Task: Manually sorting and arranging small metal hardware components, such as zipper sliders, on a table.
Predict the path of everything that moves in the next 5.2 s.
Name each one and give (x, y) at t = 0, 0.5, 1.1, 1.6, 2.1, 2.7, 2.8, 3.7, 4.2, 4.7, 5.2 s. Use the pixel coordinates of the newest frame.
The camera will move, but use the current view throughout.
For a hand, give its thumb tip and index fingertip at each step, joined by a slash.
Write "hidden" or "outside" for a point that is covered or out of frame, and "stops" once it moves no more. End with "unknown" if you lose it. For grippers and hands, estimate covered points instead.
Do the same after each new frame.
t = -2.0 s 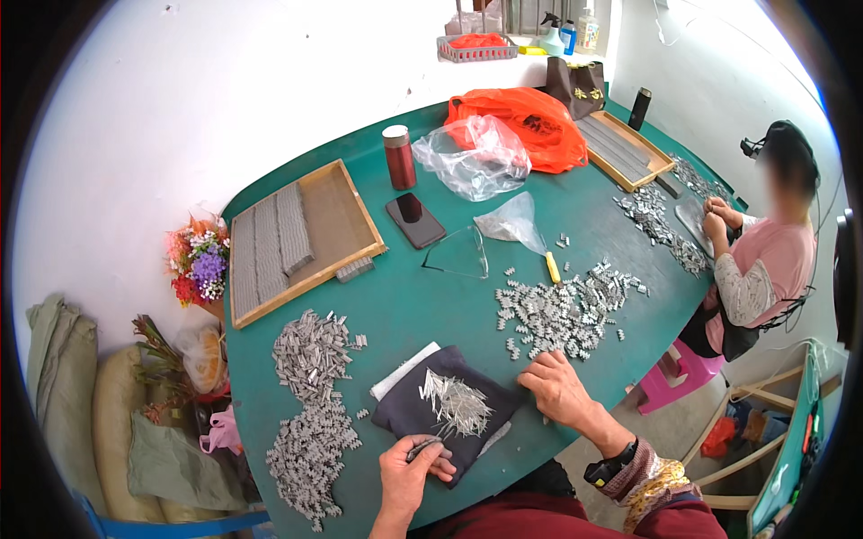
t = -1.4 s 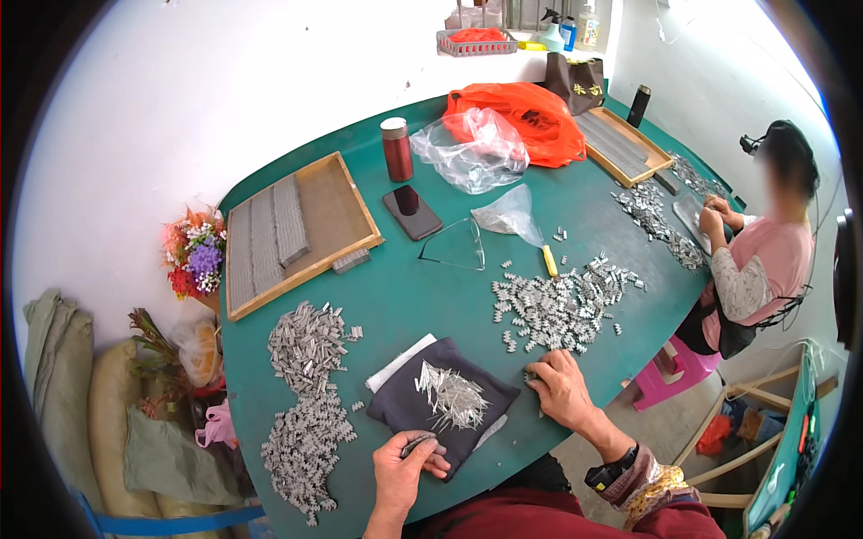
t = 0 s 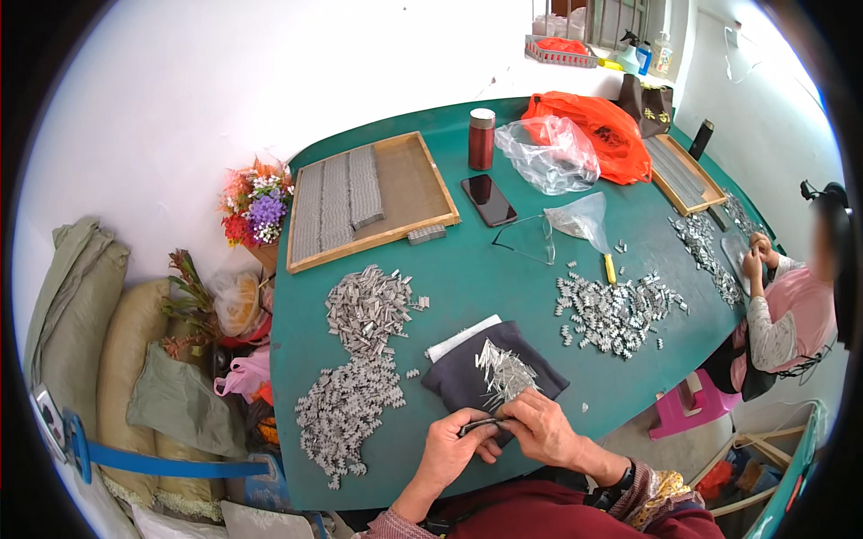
metal link band strip: (479, 424) (467, 422) (466, 427) (464, 424) (462, 424) (465, 421) (456, 419) (453, 417) (453, 419) (452, 418) (457, 423)
small metal link piece: (500, 419) (491, 417) (486, 420) (483, 419) (481, 420) (485, 416) (495, 409) (474, 414) stops
left hand: (493, 426)/(496, 422) (485, 422)/(490, 419) (482, 427)/(484, 425) (478, 426)/(480, 421) (474, 424)/(478, 423) (473, 421)/(477, 419) (468, 418)/(472, 417) unknown
right hand: (506, 424)/(504, 413) (500, 422)/(496, 412) (494, 423)/(494, 415) (495, 421)/(488, 412) (489, 420)/(483, 411) (494, 416)/(492, 411) (500, 409)/(499, 403) (483, 415)/(480, 410) (490, 419)/(488, 410) stops

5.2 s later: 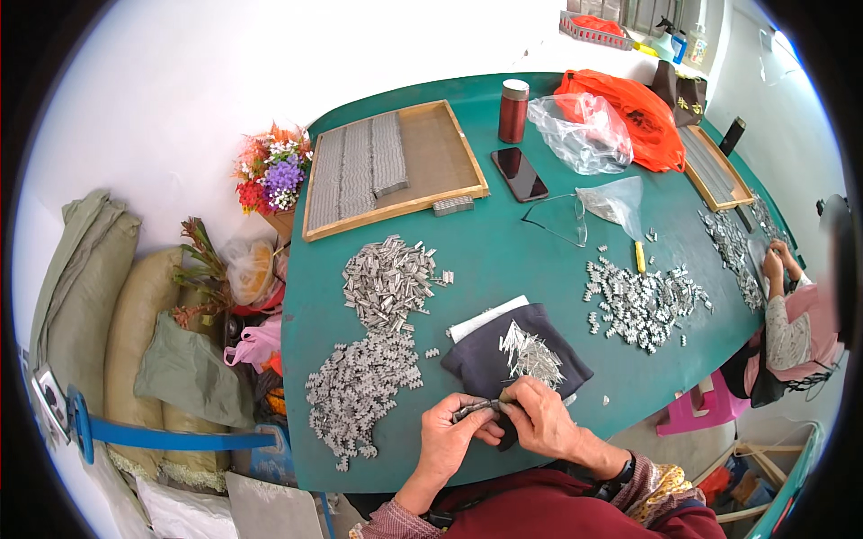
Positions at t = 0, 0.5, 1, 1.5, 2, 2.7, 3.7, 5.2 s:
left hand: (487, 410)/(488, 405) (491, 414)/(494, 409) (494, 419)/(498, 414) (499, 422)/(504, 416) (485, 421)/(488, 418) stops
right hand: (508, 406)/(508, 399) (511, 415)/(509, 403) (513, 419)/(510, 408) (514, 423)/(511, 412) (524, 392)/(522, 385) (521, 376)/(515, 369) (510, 414)/(501, 406) (513, 381)/(517, 375)

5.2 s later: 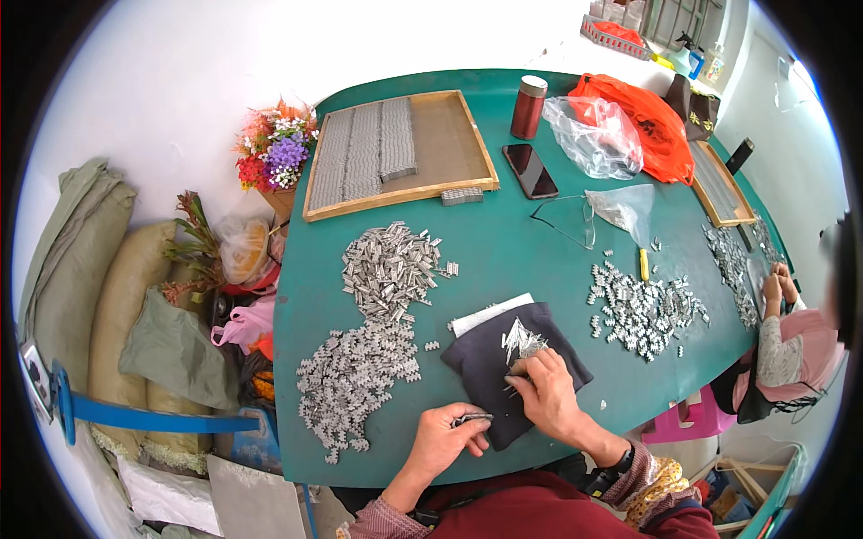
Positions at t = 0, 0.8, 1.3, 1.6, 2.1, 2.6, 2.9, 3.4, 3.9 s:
right hand: (514, 380)/(518, 374) (508, 405)/(509, 400) (514, 390)/(512, 383) (530, 375)/(526, 366) (512, 405)/(511, 396) (500, 409)/(501, 403) (500, 410)/(501, 404) (501, 432)/(492, 410) (501, 431)/(495, 409)

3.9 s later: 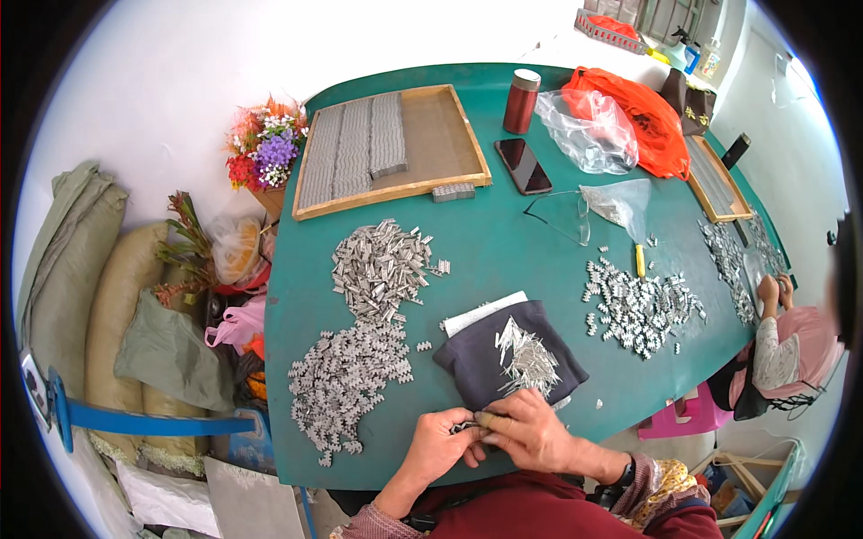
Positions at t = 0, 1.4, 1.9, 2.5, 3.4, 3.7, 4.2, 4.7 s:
metal link band strip: (467, 426) (458, 425) (461, 422) (472, 416) (483, 412) (482, 408) (480, 413) (479, 415)
left hand: (484, 427)/(486, 427) (473, 426)/(476, 427) (476, 426)/(478, 425) (493, 413)/(495, 414) (498, 408)/(502, 413) (500, 406)/(503, 410) (501, 415)/(500, 421) (488, 419)/(495, 408)
right hand: (495, 432)/(488, 410) (511, 372)/(506, 360) (495, 360)/(500, 353) (491, 404)/(488, 394) (500, 404)/(502, 398) (497, 410)/(498, 397) (514, 424)/(492, 400) (505, 421)/(495, 398)

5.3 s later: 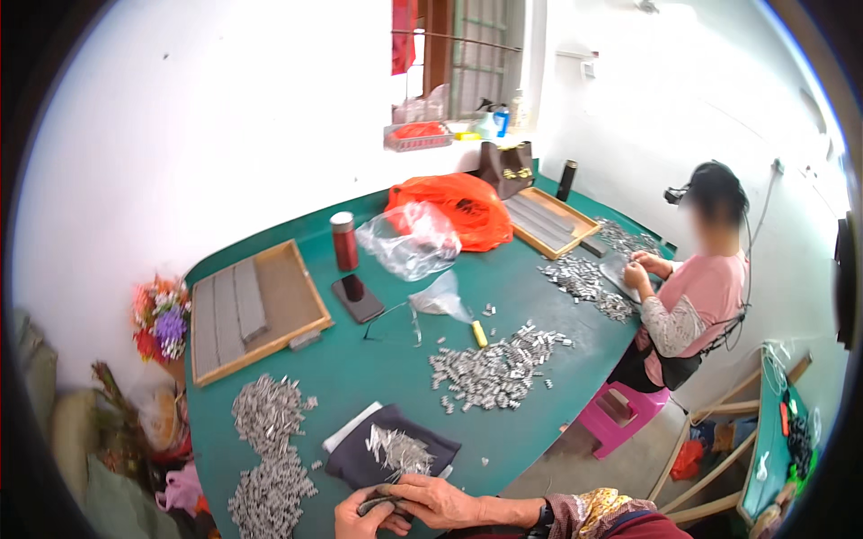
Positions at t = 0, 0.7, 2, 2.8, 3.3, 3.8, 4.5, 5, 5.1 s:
metal link band strip: (376, 503) (393, 491) (402, 494) (398, 495) (399, 486) (384, 498) (374, 507) stops
left hand: (392, 504)/(394, 491) (408, 492)/(411, 488) (412, 496)/(416, 494) (411, 496)/(416, 492) (414, 494)/(409, 474) (401, 511)/(395, 483) (391, 520)/(386, 495) (387, 513)/(385, 498) (384, 511)/(384, 501)
right hand: (403, 508)/(384, 491) (546, 395)/(550, 389) (577, 344)/(578, 344) (554, 375)/(555, 370) (554, 380)/(557, 372) (550, 376)/(554, 369) (540, 382)/(545, 376) stops

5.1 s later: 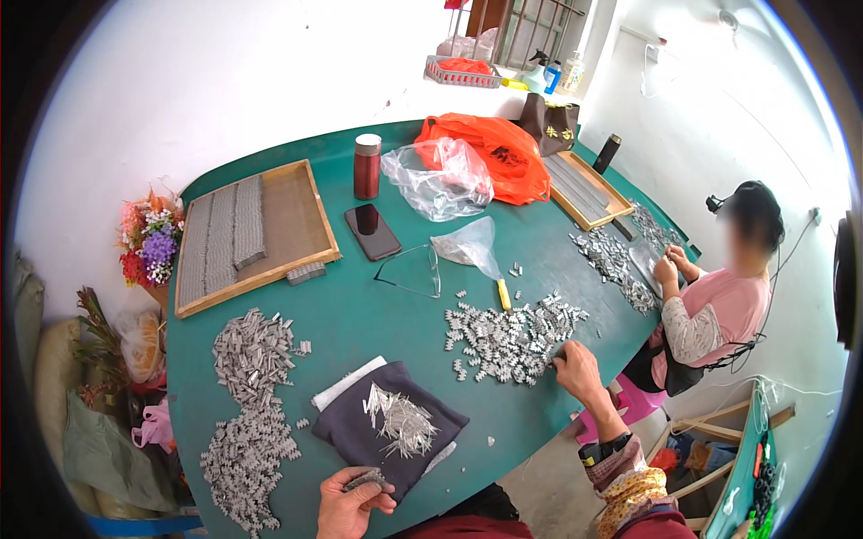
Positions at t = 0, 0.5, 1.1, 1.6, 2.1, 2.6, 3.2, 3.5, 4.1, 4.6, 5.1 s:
metal link band strip: (365, 480) (369, 464) (353, 477) (352, 486) (346, 489) (348, 490) (370, 469) stops
small metal link piece: (560, 354) (433, 426) (371, 469) hidden hidden hidden hidden hidden hidden hidden hidden
left hand: (373, 485)/(374, 472) (381, 466)/(383, 459) (365, 477)/(365, 471) (365, 485)/(367, 480) (359, 488)/(361, 483) (361, 488)/(364, 485) (380, 465)/(381, 462) (381, 465)/(382, 462) stops
right hand: (557, 362)/(563, 358) (431, 431)/(434, 422) (382, 474)/(381, 464) (389, 467)/(383, 463) (399, 431)/(394, 428) (396, 435)/(393, 432) (384, 453)/(384, 446) (385, 454)/(383, 447) (389, 455)/(388, 448) (387, 460)/(387, 453) (412, 471)/(383, 459)

